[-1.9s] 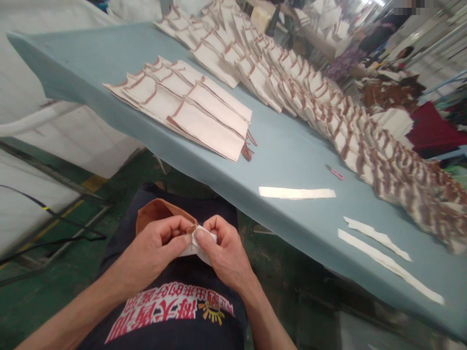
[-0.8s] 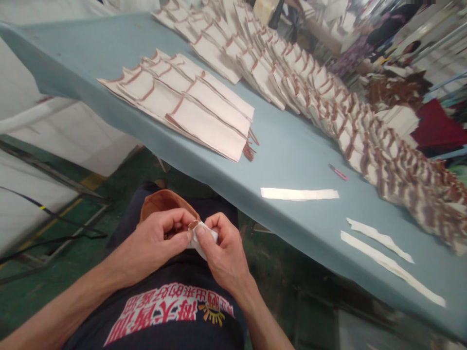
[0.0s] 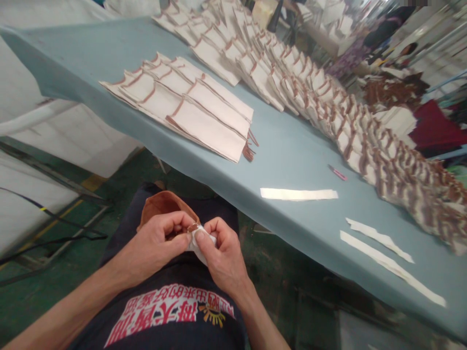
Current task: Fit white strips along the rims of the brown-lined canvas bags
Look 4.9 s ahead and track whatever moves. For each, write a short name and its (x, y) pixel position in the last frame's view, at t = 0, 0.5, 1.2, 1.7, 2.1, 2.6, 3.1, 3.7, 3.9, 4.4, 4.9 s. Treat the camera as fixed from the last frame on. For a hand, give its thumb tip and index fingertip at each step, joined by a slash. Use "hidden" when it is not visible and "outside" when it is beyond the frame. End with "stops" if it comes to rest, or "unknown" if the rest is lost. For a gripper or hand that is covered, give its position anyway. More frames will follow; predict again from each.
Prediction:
white fabric strip: (200, 242) (200, 241) (199, 245) (198, 244) (199, 245) (199, 245) (200, 247) (200, 250) stops

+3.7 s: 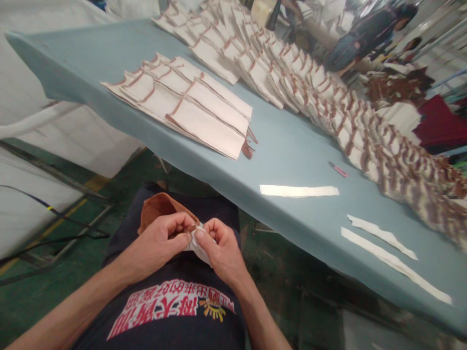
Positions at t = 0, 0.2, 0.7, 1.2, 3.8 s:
white fabric strip: (198, 244) (199, 244) (198, 246) (197, 246) (190, 270)
right hand: (191, 229)/(203, 241) (191, 230)/(202, 241) (191, 229)/(202, 241) (187, 228)/(202, 240) (175, 226)/(168, 207)

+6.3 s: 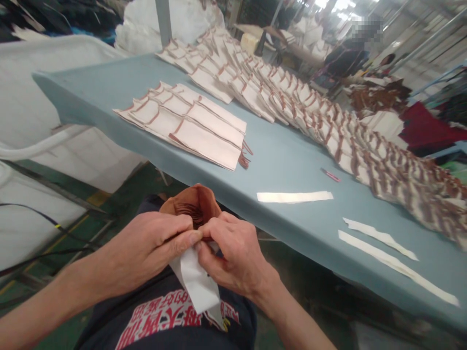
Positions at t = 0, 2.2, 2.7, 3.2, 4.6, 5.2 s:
brown-lined canvas bag: (191, 228) (179, 226) outside hidden hidden hidden
white fabric strip: (198, 280) (221, 262) (126, 129) hidden hidden hidden
brown-lined canvas bag: (207, 144) (207, 144) (207, 144) (207, 144) hidden (218, 257)
left hand: (197, 229)/(174, 254) (220, 261)/(187, 266) outside (155, 119)/(149, 110) (165, 127)/(187, 139) (182, 237)/(187, 247)
right hand: (200, 239)/(199, 252) (214, 223)/(214, 227) unknown

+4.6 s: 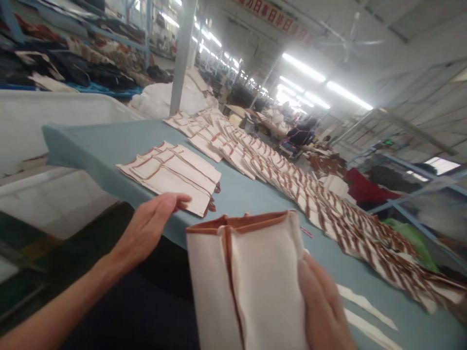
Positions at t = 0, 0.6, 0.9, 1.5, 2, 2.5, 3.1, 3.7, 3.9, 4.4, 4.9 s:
brown-lined canvas bag: hidden (205, 349) (195, 344) (161, 317) (174, 318) (187, 308) (199, 297) (202, 287) (200, 285) (202, 287) (203, 288)
white fabric strip: (278, 257) (278, 257) (278, 257) (278, 257) (278, 257) (278, 257) (275, 254) (268, 252) stops
left hand: (173, 197)/(187, 201) (173, 326)/(176, 340) (188, 321)/(186, 346) (184, 303)/(175, 335) (192, 302)/(182, 337) unknown

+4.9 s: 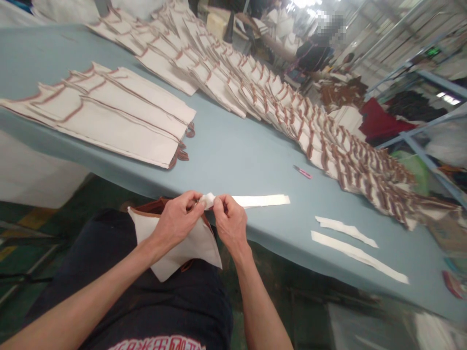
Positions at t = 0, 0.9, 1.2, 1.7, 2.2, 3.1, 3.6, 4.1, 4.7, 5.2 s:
brown-lined canvas bag: (175, 245) (170, 240) (170, 239) (168, 235) (172, 234) (160, 260) (109, 335) outside (99, 322) (88, 309)
white fabric strip: (247, 201) (244, 202) (243, 201) (262, 196) (252, 205) (168, 280) (106, 309) outside (63, 310) (96, 297)
left hand: (205, 201)/(206, 204) (192, 214)/(194, 201) (201, 215)/(204, 200) (197, 213)/(201, 197) (197, 213)/(200, 197) (196, 244)/(199, 210) (139, 287)/(161, 292) (77, 287)/(122, 299) (84, 278)/(98, 292) (97, 304)/(88, 333)
right hand: (217, 198)/(214, 209) (222, 196)/(219, 207) (232, 192)/(226, 204) (294, 177)/(288, 177) unknown

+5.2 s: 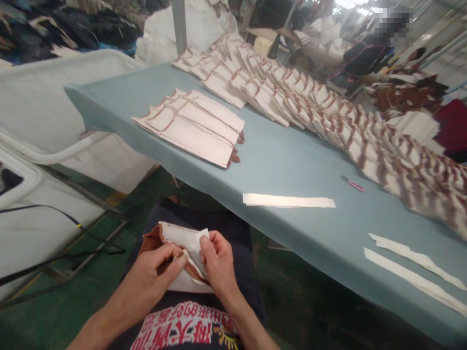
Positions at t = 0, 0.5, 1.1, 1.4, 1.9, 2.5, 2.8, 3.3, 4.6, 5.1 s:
brown-lined canvas bag: (181, 258) (198, 253) (185, 247) (186, 246) (185, 245) stops
white fabric strip: (202, 243) (242, 307) (217, 247) (214, 246) (213, 245) (211, 245) (210, 245) (210, 245) (214, 250) (214, 250)
left hand: (188, 254)/(179, 274) (199, 239)/(203, 261) (203, 234)/(209, 256) (203, 232)/(204, 256) (203, 231)/(204, 254) (204, 231)/(201, 252) (204, 231)/(196, 253) (203, 243)/(205, 251) (203, 241)/(210, 253) (204, 242)/(213, 253)
right hand: (199, 233)/(201, 248) (221, 271)/(225, 297) (213, 237)/(217, 252) (211, 238)/(215, 250) (210, 236)/(212, 247) (209, 236)/(210, 245) (205, 239)/(209, 246) (206, 237)/(209, 246) (206, 238)/(214, 244) (208, 236)/(217, 244)

